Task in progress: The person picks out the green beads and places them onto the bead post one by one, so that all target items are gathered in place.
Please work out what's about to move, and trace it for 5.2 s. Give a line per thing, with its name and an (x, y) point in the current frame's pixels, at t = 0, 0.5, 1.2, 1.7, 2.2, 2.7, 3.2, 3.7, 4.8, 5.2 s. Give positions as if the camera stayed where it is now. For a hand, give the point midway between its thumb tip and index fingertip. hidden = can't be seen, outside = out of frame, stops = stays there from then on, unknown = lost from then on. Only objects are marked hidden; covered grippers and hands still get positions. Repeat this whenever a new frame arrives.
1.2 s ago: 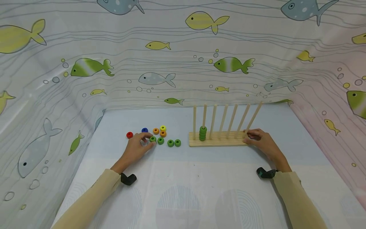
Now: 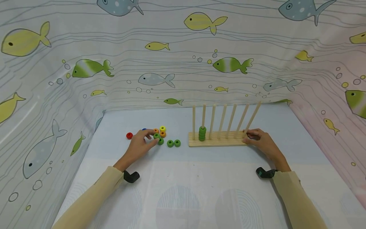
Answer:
green bead: (157, 136) (159, 135) (163, 132) (165, 129) (168, 128) (169, 127) (171, 125) (173, 121) (180, 112) (183, 108)
left hand: (153, 137) (155, 136) (160, 134) (162, 131) (165, 129) (166, 128) (168, 126) (170, 121) (177, 113) (180, 109)

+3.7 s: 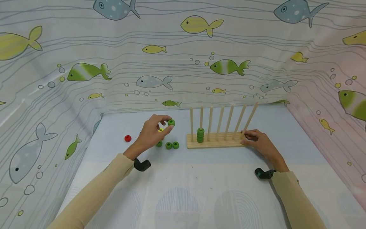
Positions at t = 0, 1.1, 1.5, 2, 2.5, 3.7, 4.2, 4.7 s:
green bead: (171, 123) (178, 115) (180, 110) (183, 106) (188, 104) (202, 107) (201, 127) (201, 127)
left hand: (168, 124) (175, 115) (177, 111) (180, 106) (186, 105) (201, 107) (197, 108) (188, 113)

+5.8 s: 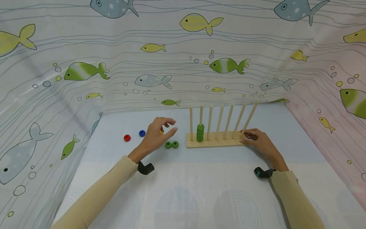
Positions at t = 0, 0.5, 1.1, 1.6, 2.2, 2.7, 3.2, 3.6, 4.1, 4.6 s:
left hand: (172, 126) (165, 135) (157, 141) (156, 143) (155, 143) (155, 144) (155, 143) (155, 142) stops

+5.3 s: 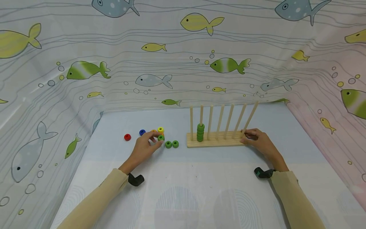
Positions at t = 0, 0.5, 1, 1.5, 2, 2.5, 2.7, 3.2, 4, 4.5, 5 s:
green bead: (161, 138) (162, 137) (163, 136) (164, 135) (167, 133) (168, 131) (170, 130) (171, 128) (172, 123) (174, 119) (178, 119)
left hand: (158, 139) (159, 138) (160, 137) (161, 135) (164, 133) (166, 132) (166, 131) (168, 129) (169, 123) (171, 120) (175, 119)

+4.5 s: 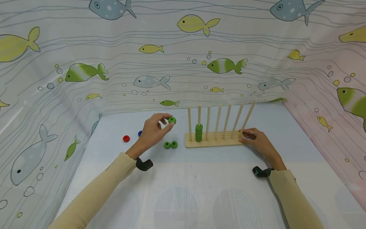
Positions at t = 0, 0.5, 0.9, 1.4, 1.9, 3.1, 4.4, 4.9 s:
green bead: (172, 120) (176, 120) (177, 117) (179, 112) (182, 108) (197, 102) (199, 123) (199, 123)
left hand: (169, 121) (173, 120) (174, 116) (175, 112) (179, 108) (194, 102) (188, 110) (181, 119)

